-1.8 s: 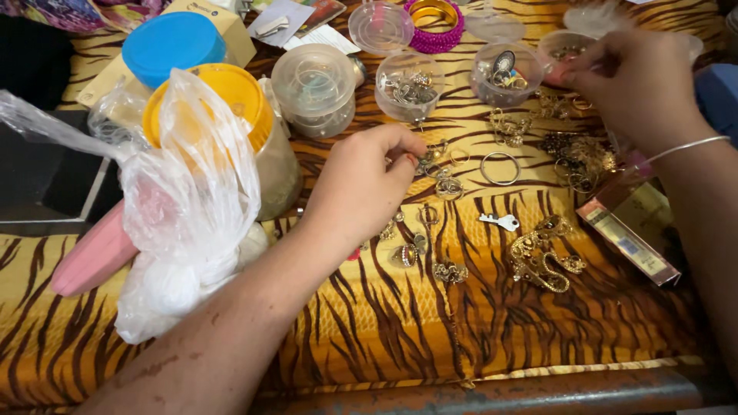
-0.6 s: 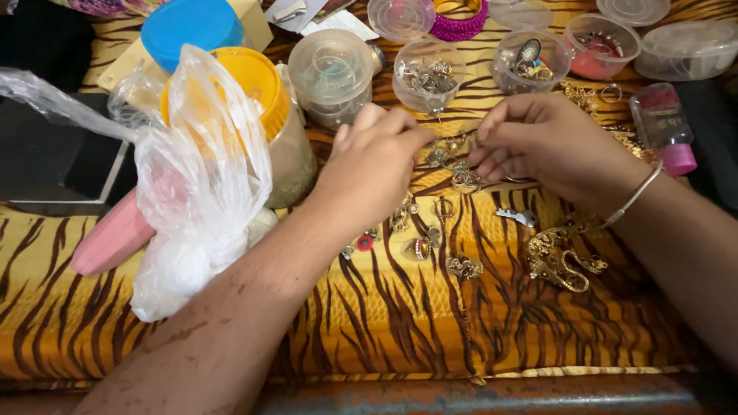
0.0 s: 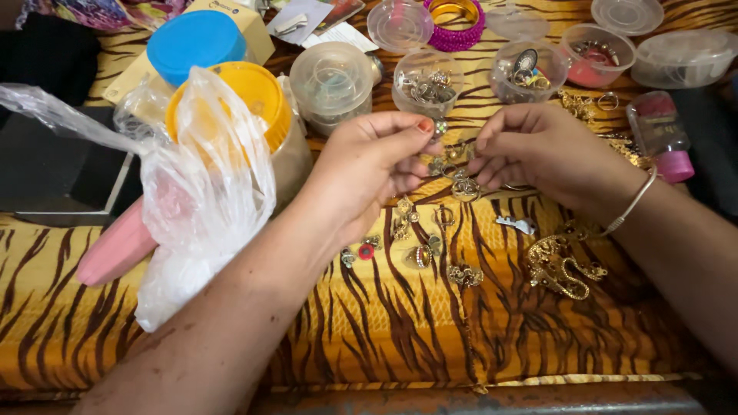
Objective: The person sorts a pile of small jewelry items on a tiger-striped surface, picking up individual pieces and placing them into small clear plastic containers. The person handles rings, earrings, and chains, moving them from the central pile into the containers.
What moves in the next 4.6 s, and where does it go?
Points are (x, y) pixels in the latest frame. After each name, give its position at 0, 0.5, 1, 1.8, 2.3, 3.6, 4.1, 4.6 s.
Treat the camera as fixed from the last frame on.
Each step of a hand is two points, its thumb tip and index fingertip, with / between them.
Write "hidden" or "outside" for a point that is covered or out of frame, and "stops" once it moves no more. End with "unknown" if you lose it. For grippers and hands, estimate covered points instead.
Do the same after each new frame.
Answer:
ring with greenish ornament: (439, 128) (440, 136) (448, 144) (464, 129) (457, 68) (494, 155) (490, 163) (493, 163)
left hand: (422, 133)/(431, 134) (423, 130)/(432, 137) (433, 129)/(436, 150) (391, 115)/(400, 120) (382, 109)/(390, 117) (366, 171)/(392, 162) (383, 149)/(395, 144) (405, 139)/(407, 115)
right hand: (485, 142)/(480, 148) (490, 140)/(489, 143) (483, 131)/(472, 119) (482, 132)/(458, 130) (463, 71)/(450, 68) (502, 147)/(493, 142) (496, 153)/(486, 152) (496, 151)/(488, 151)

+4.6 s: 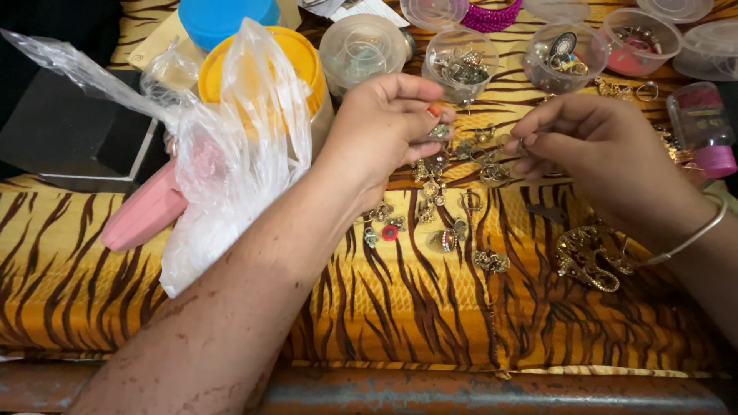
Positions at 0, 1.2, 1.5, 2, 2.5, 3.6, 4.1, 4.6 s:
ring with greenish ornament: (524, 146) (496, 138) (495, 139) (500, 134) (539, 104) hidden hidden hidden
gold ring with greenish ornament: (439, 131) (489, 146) (488, 149) (489, 141) (526, 109) hidden hidden hidden
left hand: (434, 119)/(437, 93) (471, 141)/(475, 121) (471, 144)/(470, 119) (470, 136)/(467, 115) (463, 135)/(465, 116) (457, 123)/(458, 114) stops
right hand: (529, 135)/(519, 135) (509, 142)/(504, 136) (511, 139)/(503, 141) (513, 126)/(505, 134) (557, 95)/(550, 108) (621, 63)/(606, 73) (578, 174)/(560, 144) (571, 145)/(565, 135)

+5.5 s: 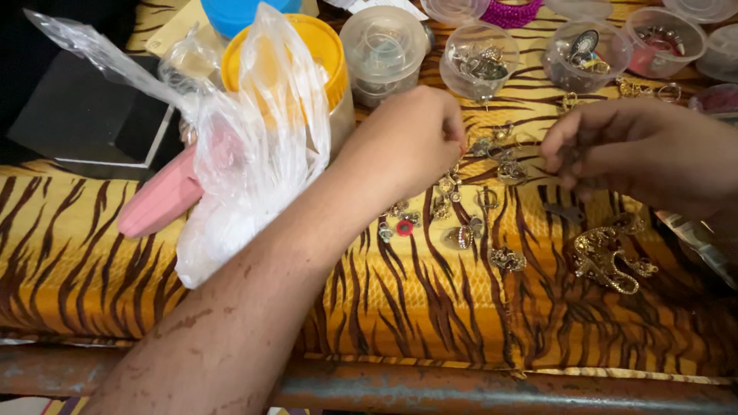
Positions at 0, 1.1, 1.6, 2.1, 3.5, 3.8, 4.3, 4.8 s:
small gold earring: hidden hidden (543, 141) (559, 135) hidden hidden hidden hidden
small dark metal earring: (481, 148) (481, 148) (489, 153) (509, 138) hidden hidden hidden hidden
left hand: (453, 147)/(456, 148) (460, 169)/(490, 138) (473, 149)/(480, 148) (485, 141)/(509, 131) (476, 134)/(497, 122) (451, 113)/(468, 101) (453, 109)/(457, 99) (456, 109)/(461, 102)
right hand: (578, 167)/(550, 158) (554, 159)/(546, 129) (549, 154)/(546, 137) (565, 135)/(543, 143) (724, 30)/(715, 7) (700, 40)/(695, 13) (502, 62)/(514, 51) (493, 63)/(506, 57)

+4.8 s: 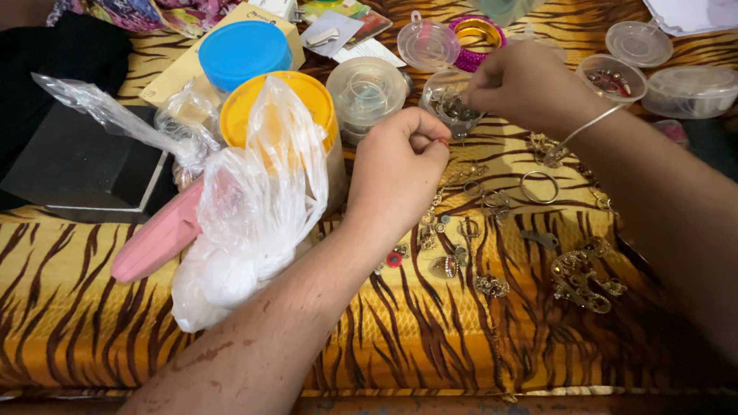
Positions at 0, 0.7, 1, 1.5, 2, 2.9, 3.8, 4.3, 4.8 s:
small silver ring: hidden (477, 86) (475, 85) hidden hidden (490, 73) hidden hidden hidden
right hand: (469, 102)/(480, 96) (485, 87)/(482, 92) (484, 85)/(480, 91) (468, 94)/(469, 88) (467, 119)/(481, 109) (501, 80)/(498, 79) (481, 111)/(485, 102) (489, 99)/(489, 100) (593, 54)/(597, 60)

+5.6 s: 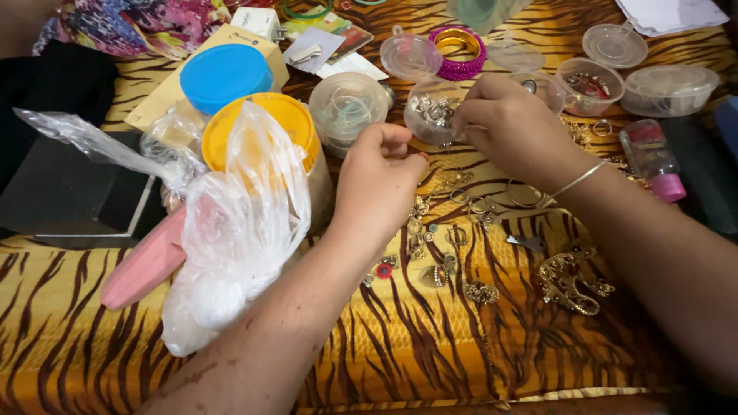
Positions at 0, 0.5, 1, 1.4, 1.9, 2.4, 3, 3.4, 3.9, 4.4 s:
clear plastic ring container with hinged lid: (436, 112) (443, 153) (472, 185) (483, 186) (482, 191) (483, 192) stops
silver ring with white stone: hidden hidden hidden (527, 149) (559, 118) (586, 93) (617, 68) (548, 134) (539, 159) (539, 165)
left hand: (420, 158)/(406, 136) (418, 137)/(410, 131) (457, 172)/(444, 164) (456, 175)/(450, 165) (455, 178)/(452, 165) (458, 178)/(453, 166) (458, 181)/(453, 168) stops
right hand: (464, 129)/(454, 125) (497, 176)/(468, 174) (478, 212)/(489, 199) (539, 140)/(533, 147) (621, 62)/(621, 61) (587, 103)/(588, 81) (628, 64)/(614, 62) (566, 130)/(547, 121) (554, 165)/(540, 145) (553, 168)/(540, 152)

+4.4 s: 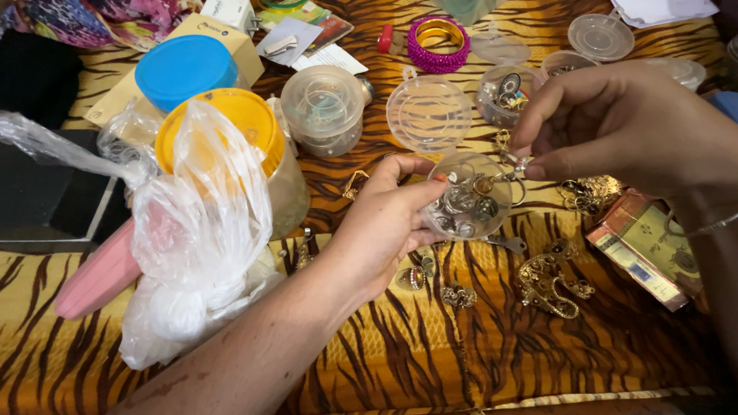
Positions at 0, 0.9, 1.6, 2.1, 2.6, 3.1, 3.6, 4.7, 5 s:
silver ring with white stone: (521, 165) (495, 161) hidden hidden hidden hidden hidden hidden hidden
large dark round ring: (485, 209) (485, 209) (485, 209) (485, 209) (485, 209) (485, 209) hidden (581, 95) (523, 159)
right hand: (536, 168)/(522, 151) (513, 160)/(513, 149) (606, 66)/(616, 65) (612, 57)/(612, 52) (500, 180)/(497, 165) (487, 198)/(481, 179) (482, 215)/(491, 195) (592, 83)/(589, 92) (541, 144)/(530, 149)

